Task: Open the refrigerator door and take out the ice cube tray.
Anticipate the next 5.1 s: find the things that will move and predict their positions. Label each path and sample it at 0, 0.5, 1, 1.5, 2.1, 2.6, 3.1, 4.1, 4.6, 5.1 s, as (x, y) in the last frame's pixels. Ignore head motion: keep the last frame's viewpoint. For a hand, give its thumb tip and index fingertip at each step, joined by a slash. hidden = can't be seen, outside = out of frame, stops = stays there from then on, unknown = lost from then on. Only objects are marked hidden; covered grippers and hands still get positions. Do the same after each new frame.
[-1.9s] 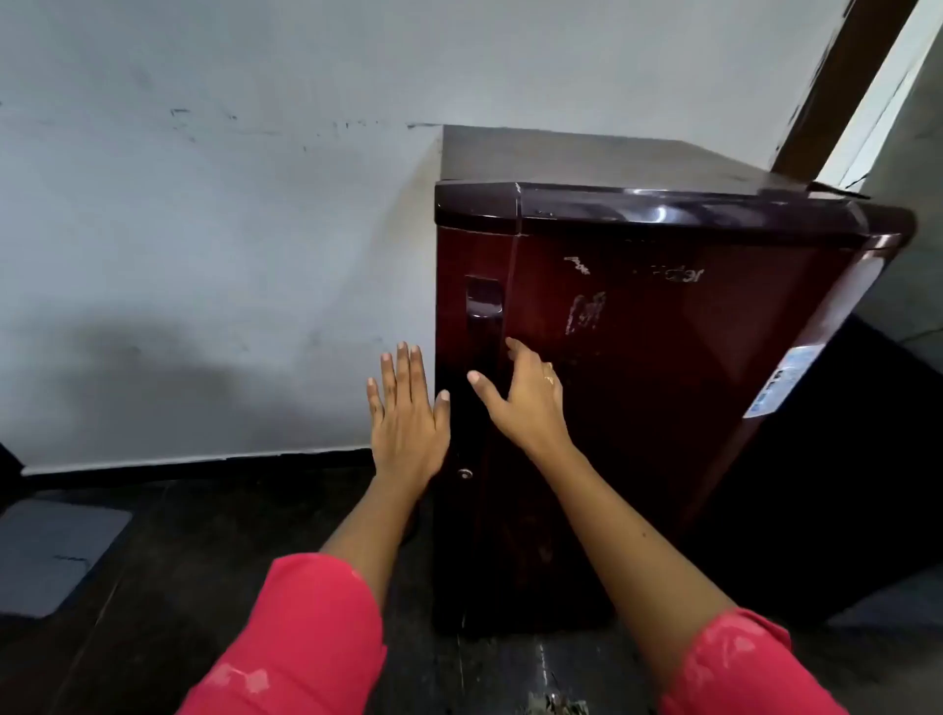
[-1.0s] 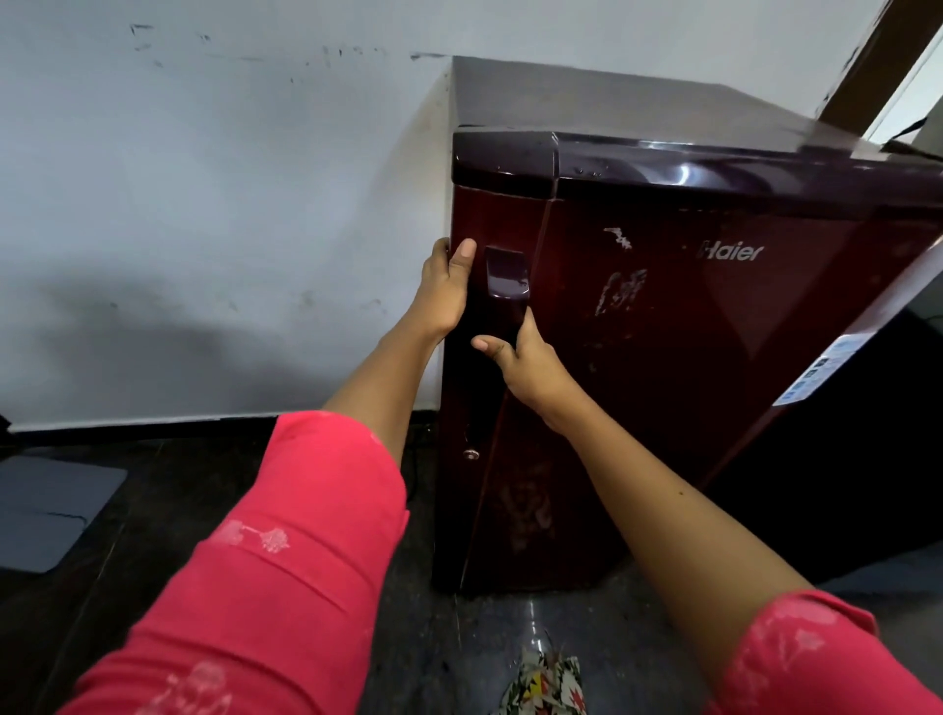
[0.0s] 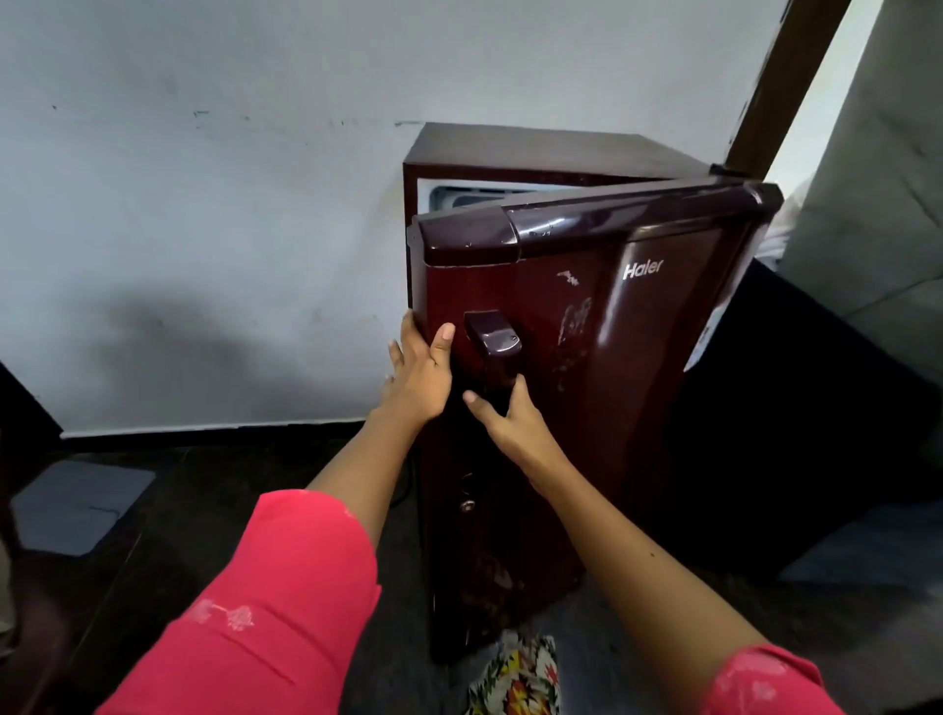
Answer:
maroon refrigerator door: (582, 391) (620, 417) (669, 437) (714, 482) (747, 491) (754, 503) (791, 501) stops
left hand: (448, 319)/(409, 311) (574, 453)/(490, 385) (811, 605)/(701, 496) (835, 619)/(837, 534) (846, 586)/(851, 507) (848, 599)/(886, 529) (647, 525)/(634, 465) (530, 364)/(516, 331) (517, 281)/(499, 248) (512, 258)/(473, 234)
right hand: (465, 392)/(486, 371) (591, 469)/(611, 464) (815, 557)/(808, 546) (910, 701)/outside outside outside (683, 553)/(723, 508) (545, 371)/(571, 347) (551, 277)/(572, 259) (548, 258)/(587, 240)

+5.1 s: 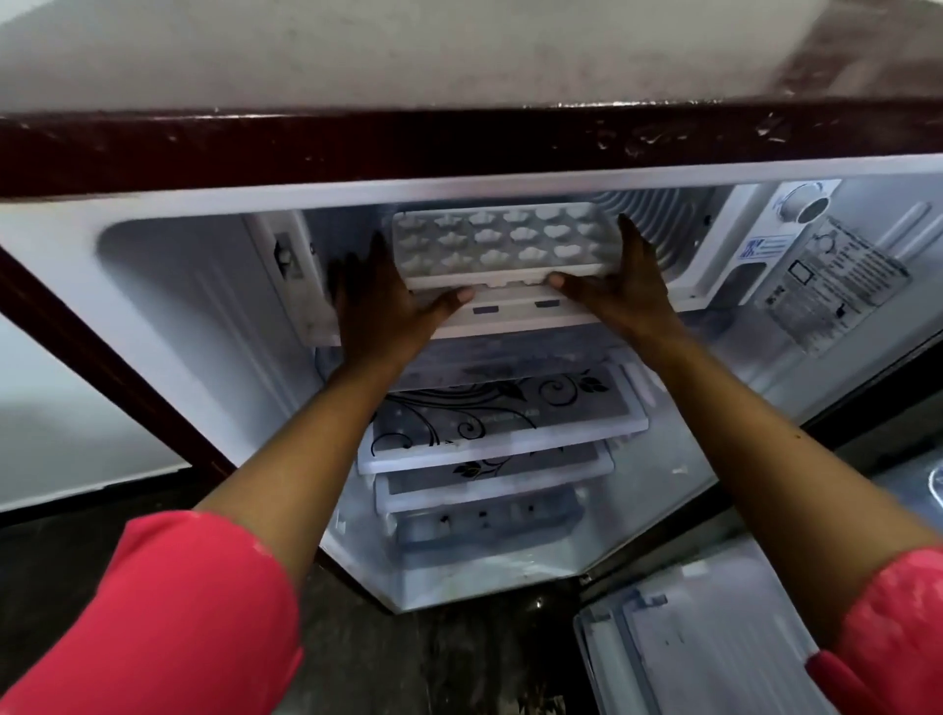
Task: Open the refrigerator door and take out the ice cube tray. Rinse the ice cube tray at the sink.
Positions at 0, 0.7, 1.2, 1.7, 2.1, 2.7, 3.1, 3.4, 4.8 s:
white ice cube tray: (504, 242) (522, 277) (560, 436) outside outside hidden hidden hidden hidden
left hand: (469, 284)/(376, 223) (471, 327)/(404, 248) (487, 509)/(388, 376) outside/(408, 699) outside unknown
right hand: (547, 272)/(619, 213) (587, 320)/(649, 255) (643, 512)/(728, 405) outside unknown

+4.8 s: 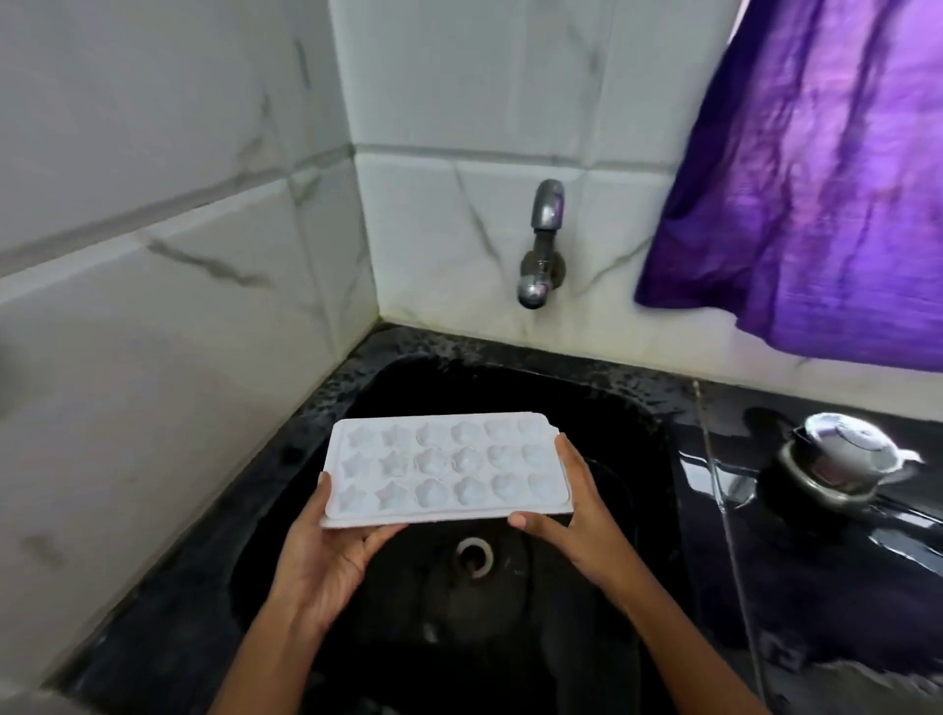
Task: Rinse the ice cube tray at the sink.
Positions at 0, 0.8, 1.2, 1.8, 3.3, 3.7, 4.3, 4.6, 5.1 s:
white ice cube tray: (446, 469) (507, 420) (509, 421) (511, 409) (533, 405) (532, 394) (511, 389) (498, 399) (503, 420)
left hand: (336, 469)/(369, 461) (419, 402)/(447, 400) (423, 405)/(451, 404) (425, 400)/(453, 399) (453, 398)/(479, 401) (452, 393)/(478, 389) (427, 385)/(455, 385) (418, 391)/(438, 398) (438, 395)/(451, 396)
right hand: (513, 518)/(557, 436) (535, 323)/(524, 272) (562, 309)/(526, 274) (544, 312)/(523, 268) (531, 367)/(555, 338) (492, 407)/(493, 377) (488, 423)/(486, 388) (566, 401)/(549, 395) (570, 360)/(558, 355)

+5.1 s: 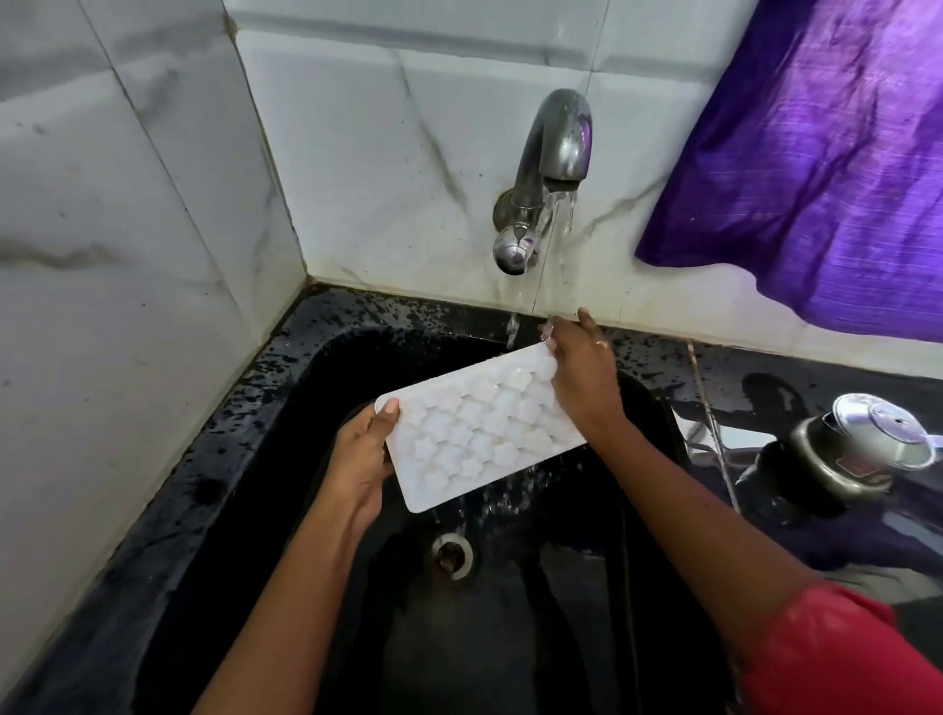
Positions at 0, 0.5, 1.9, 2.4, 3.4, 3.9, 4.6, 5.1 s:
white ice cube tray: (483, 425) (514, 399) (435, 439) (465, 436) (585, 417) (569, 384) (446, 384) (438, 372)
left hand: (397, 401)/(415, 402) (431, 401)/(444, 398) (333, 464)/(340, 438) (358, 421)/(379, 413) (487, 411)/(502, 403) (468, 378)/(486, 371) (340, 389)/(361, 379) (329, 376)/(353, 368)
right hand: (562, 340)/(544, 331) (423, 439)/(417, 382) (546, 439)/(525, 397) (574, 438)/(573, 408) (701, 420)/(702, 396) (676, 387)/(673, 360) (550, 384)/(541, 351) (541, 379)/(530, 343)

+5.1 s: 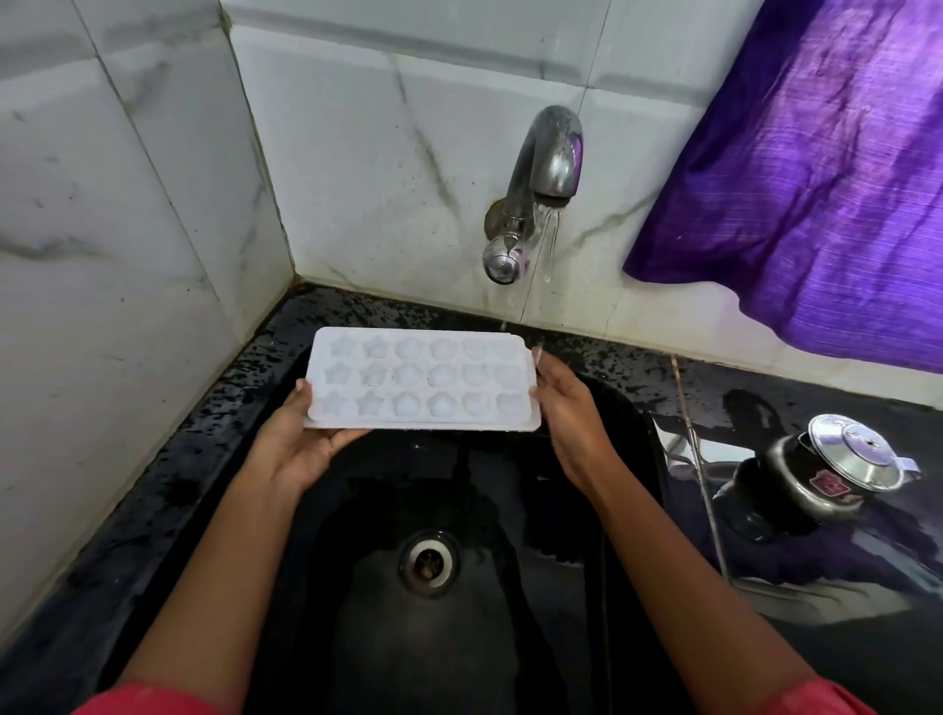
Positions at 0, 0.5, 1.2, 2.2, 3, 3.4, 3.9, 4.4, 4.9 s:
white ice cube tray: (423, 379) (530, 383) (467, 412) (437, 408) (458, 432) (462, 440) (459, 430) stops
left hand: (312, 379)/(337, 371) (422, 364)/(446, 361) (351, 389)/(379, 386) (323, 398)/(337, 375) (337, 413)/(364, 396) (339, 421)/(364, 392) (329, 418)/(353, 391) (330, 421)/(348, 392) (327, 416)/(345, 388)
right hand: (526, 389)/(516, 353) (633, 410)/(622, 371) (603, 325)/(609, 293) (521, 255)/(538, 215) (555, 432)/(561, 387) (557, 425)/(548, 401) (548, 412)/(539, 404) (543, 408)/(543, 394) (551, 411)/(555, 400)

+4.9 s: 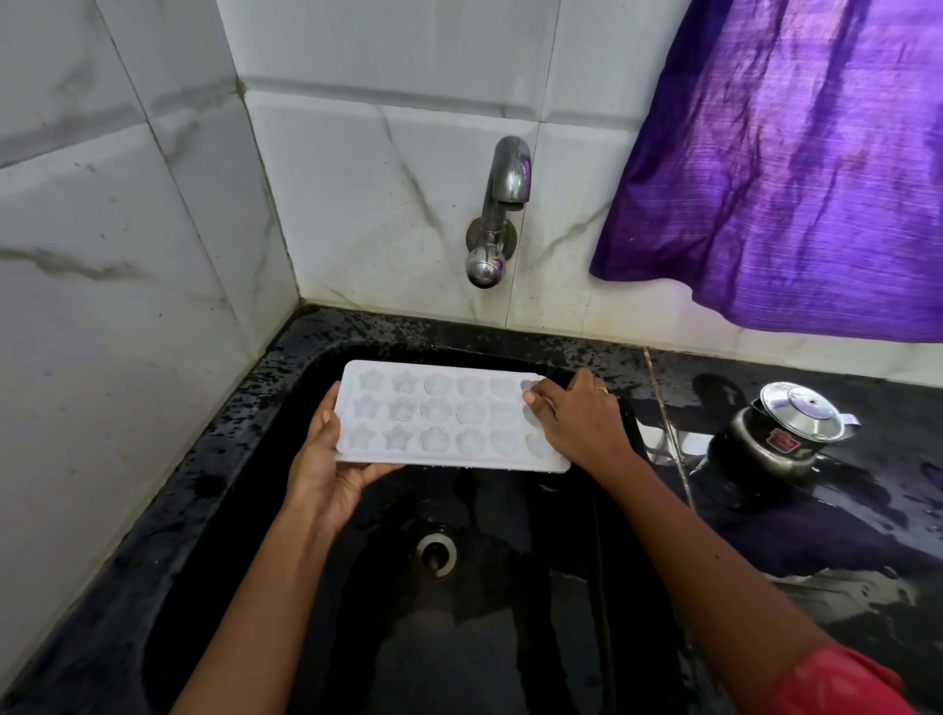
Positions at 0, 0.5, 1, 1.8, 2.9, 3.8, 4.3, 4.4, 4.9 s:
left hand: (338, 406)/(351, 384) (344, 406)/(356, 386) (340, 411)/(352, 390) (351, 414)/(360, 393) (349, 417)/(359, 397) (344, 415)/(357, 391) (347, 418)/(359, 394) (350, 417)/(361, 394) (355, 417)/(367, 393)
right hand: (533, 392)/(537, 385) (528, 385)/(512, 369) (523, 390)/(498, 380) (513, 401)/(481, 375) (513, 400)/(472, 380) (480, 400)/(435, 381) (475, 396)/(425, 371) (458, 399)/(411, 381) (450, 395)/(414, 383)

